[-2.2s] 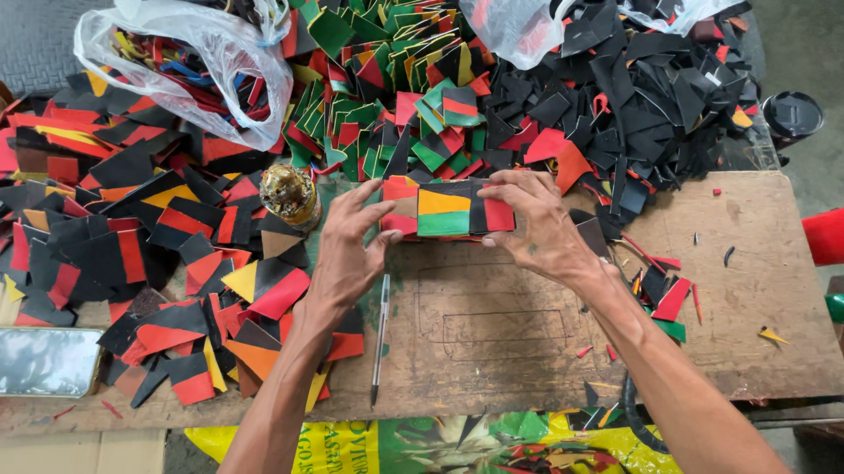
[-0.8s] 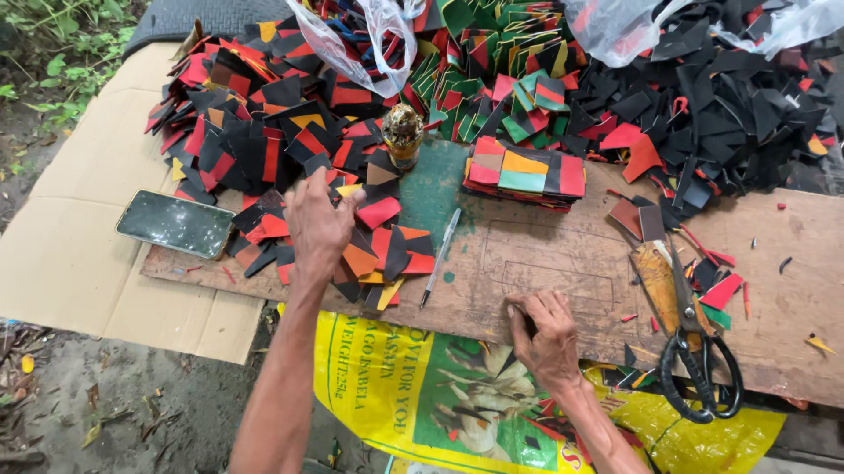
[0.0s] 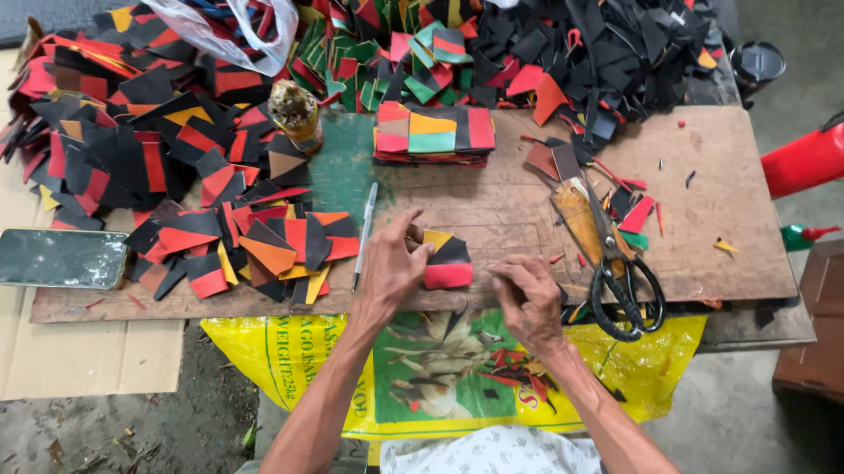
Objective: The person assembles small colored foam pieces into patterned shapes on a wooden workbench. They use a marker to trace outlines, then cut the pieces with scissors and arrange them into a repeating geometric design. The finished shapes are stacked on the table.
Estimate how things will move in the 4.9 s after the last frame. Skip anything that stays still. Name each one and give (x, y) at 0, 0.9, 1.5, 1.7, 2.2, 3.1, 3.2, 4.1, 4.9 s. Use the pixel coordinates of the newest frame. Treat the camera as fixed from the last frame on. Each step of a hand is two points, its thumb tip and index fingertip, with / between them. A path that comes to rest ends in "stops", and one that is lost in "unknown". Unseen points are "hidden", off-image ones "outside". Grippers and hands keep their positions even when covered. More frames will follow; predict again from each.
black and yellow foam piece: (444, 248) (442, 231) (437, 227) (436, 227) (466, 252) (478, 256) (481, 258) (477, 275) (472, 286)
red foam strip: (448, 275) (448, 258) (439, 255) (438, 255) (443, 264) (446, 256) (450, 261) (447, 282) (442, 292)
left hand: (431, 249)/(422, 209) (432, 253)/(412, 221) (406, 215)/(404, 213) (417, 229)/(406, 213) (446, 240)/(460, 218) (445, 258)/(446, 234) (452, 256)/(455, 242) (451, 264)/(452, 257) (448, 266)/(453, 265)
right hand: (498, 279)/(494, 269) (634, 320)/(649, 289) (629, 316)/(646, 283) (633, 313)/(647, 277) (547, 298)/(552, 268) (468, 260)/(477, 236) (470, 253)/(471, 243) (483, 257)/(474, 248) (468, 281)/(463, 267)

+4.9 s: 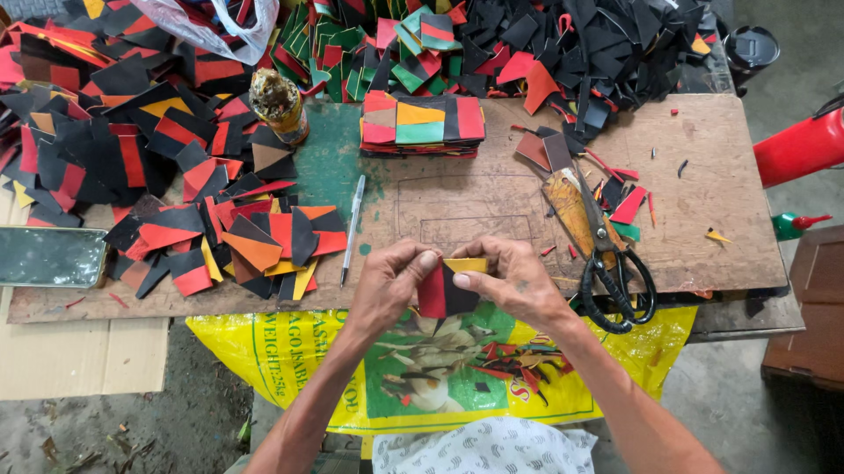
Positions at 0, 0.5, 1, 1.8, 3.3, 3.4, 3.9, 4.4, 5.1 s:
black and yellow foam piece: (462, 282) (459, 282) (477, 286) (486, 274) (464, 254) (464, 255) (464, 257) (464, 260) (454, 254)
red foam strip: (431, 288) (431, 295) (458, 288) (451, 286) (394, 243) stops
left hand: (437, 262)/(441, 261) (440, 262)/(439, 266) (462, 248)/(464, 250) (456, 298)/(453, 318) (456, 276)/(454, 244) (455, 277)/(453, 243) (455, 280)/(453, 246) (457, 281)/(453, 249) (443, 258)/(428, 242)
right hand: (457, 277)/(452, 263) (452, 286)/(457, 279) (488, 278)/(480, 268) (489, 283)/(482, 268) (473, 275)/(470, 255) (472, 276)/(470, 253) (469, 279)/(464, 253) (466, 281)/(464, 258) (464, 274)/(466, 288)

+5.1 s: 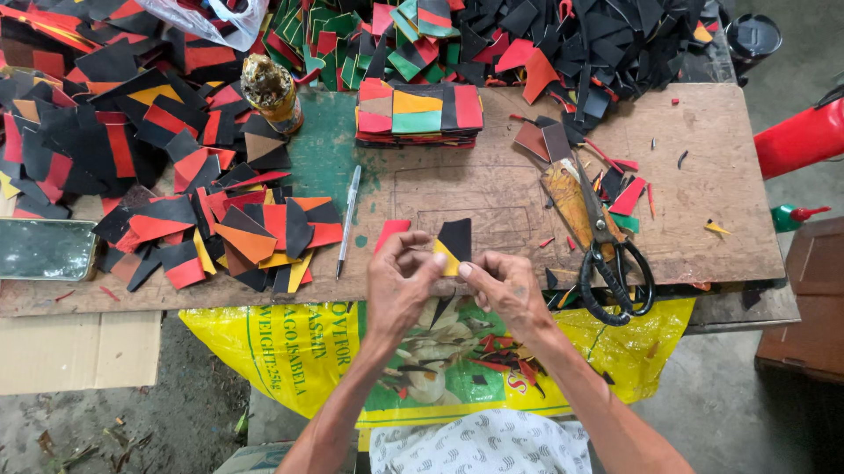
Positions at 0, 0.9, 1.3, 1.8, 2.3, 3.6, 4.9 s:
black and yellow foam piece: (452, 248) (439, 233) (434, 230) (430, 227) (433, 231) (439, 229) (446, 237)
black-handled scissors: (603, 238) (603, 238) (603, 238) (603, 238) (603, 238) (632, 289) (481, 325)
left hand: (442, 252)/(427, 235) (384, 228)/(369, 198) (381, 229)/(371, 197) (409, 226)/(415, 200) (421, 242)/(421, 191) (438, 238)/(437, 216) (455, 247)/(450, 214)
right hand: (463, 268)/(465, 282) (448, 263)/(452, 189) (443, 261)/(453, 188) (466, 243)/(460, 197) (456, 255)/(449, 199) (606, 366)/(603, 334) (462, 348)/(478, 357)

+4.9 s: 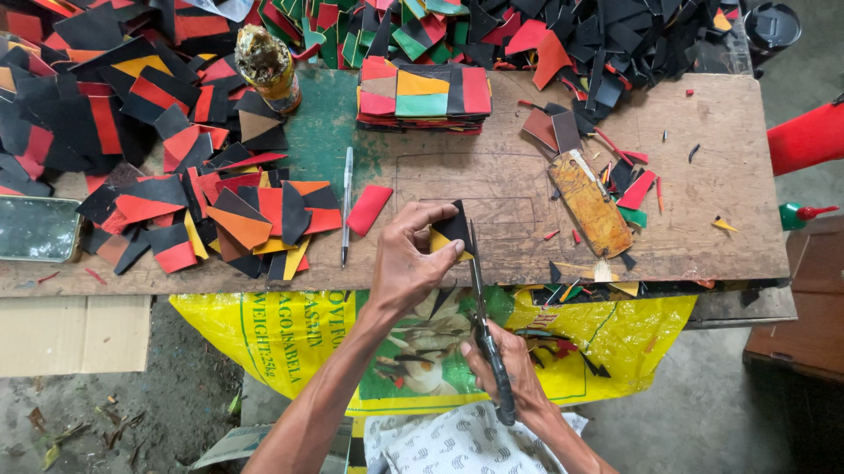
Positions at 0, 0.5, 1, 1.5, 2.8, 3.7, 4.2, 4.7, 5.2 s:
black and yellow foam piece: (451, 233) (452, 235) (454, 238) (435, 215) stops
red foam strip: (368, 209) (368, 209) (368, 209) (368, 209) (368, 209) (394, 199) (524, 233) (528, 220) (543, 212)
black-handled scissors: (483, 323) (483, 324) (482, 325) (627, 253) (639, 229) stops
left hand: (460, 244)/(457, 210) (463, 247)/(458, 214) (465, 249)/(460, 214) (433, 231)/(432, 193) (426, 260)/(403, 220) (383, 218)/(374, 204) (513, 212)/(539, 187) (503, 260)/(503, 221) (517, 251)/(518, 214)
right hand: (462, 345)/(478, 354) (473, 355)/(481, 356) (477, 358)/(485, 362) (595, 279)/(638, 281) (449, 257)/(454, 195) (515, 219)/(516, 196) (561, 247)/(560, 228) (545, 247)/(551, 230) (544, 248)/(543, 222)

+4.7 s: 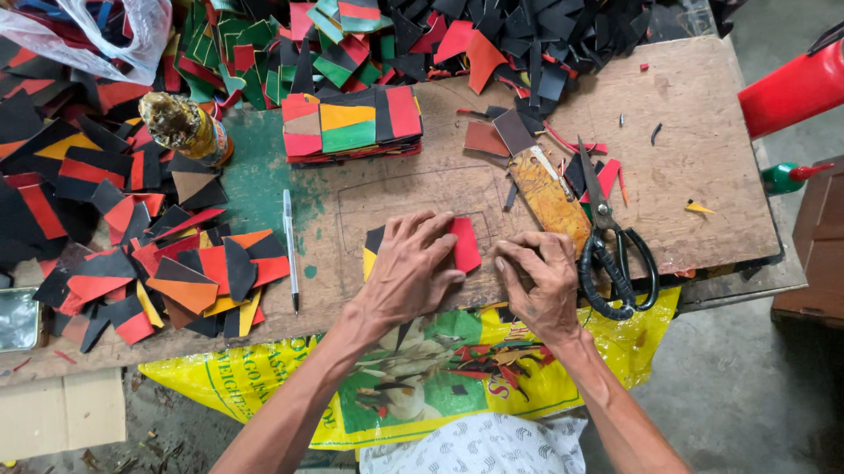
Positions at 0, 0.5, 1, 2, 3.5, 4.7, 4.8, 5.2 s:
red foam strip: (464, 245) (479, 234) (470, 239) stops
left hand: (461, 278)/(455, 237) (474, 267)/(470, 228) (336, 244)/(321, 213) (325, 313)/(315, 300) outside outside outside outside
right hand: (501, 260)/(503, 243) (500, 261)/(493, 236) (487, 263)/(478, 243) (484, 272)/(476, 247) (485, 264)/(478, 250) (483, 274)/(477, 261) stops

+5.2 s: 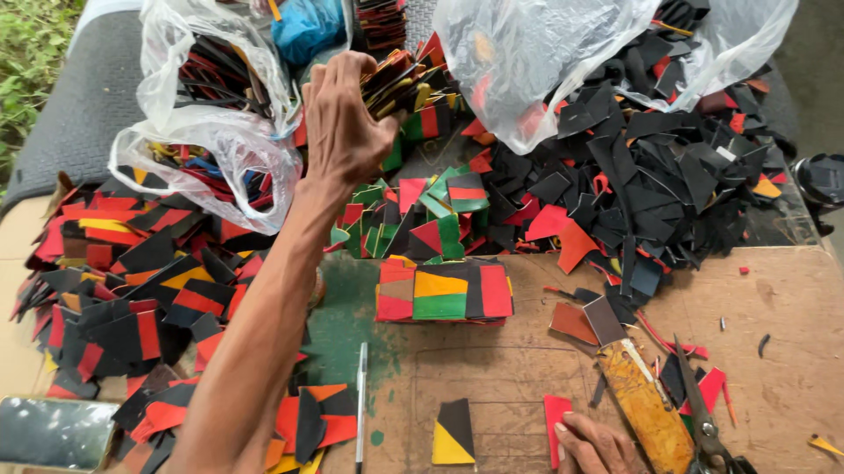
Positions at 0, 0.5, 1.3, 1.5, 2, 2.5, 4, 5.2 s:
bunch of yellow-edged patchwork pieces: (393, 87) (398, 180) stops
bunch of green patchwork pieces: (335, 119) (335, 119) (335, 119) (351, 113) (345, 126) (354, 85) (442, 195) (442, 195)
yellow, black, green and red patchwork piece: hidden hidden hidden hidden hidden hidden (370, 173) (368, 261)
left hand: (395, 115)/(371, 77) (336, 165)/(328, 148) (366, 112)/(277, 46) (365, 137)/(340, 102) (358, 140)/(320, 126) (326, 85)/(314, 77) (343, 191)/(348, 174) (343, 268)/(347, 254)
right hand: (567, 441)/(561, 426) (565, 434)/(559, 421) (561, 419)/(563, 402) (556, 407)/(558, 391) (558, 398)/(556, 382) (566, 399)/(560, 382) (572, 440)/(567, 424) outside/(572, 457)

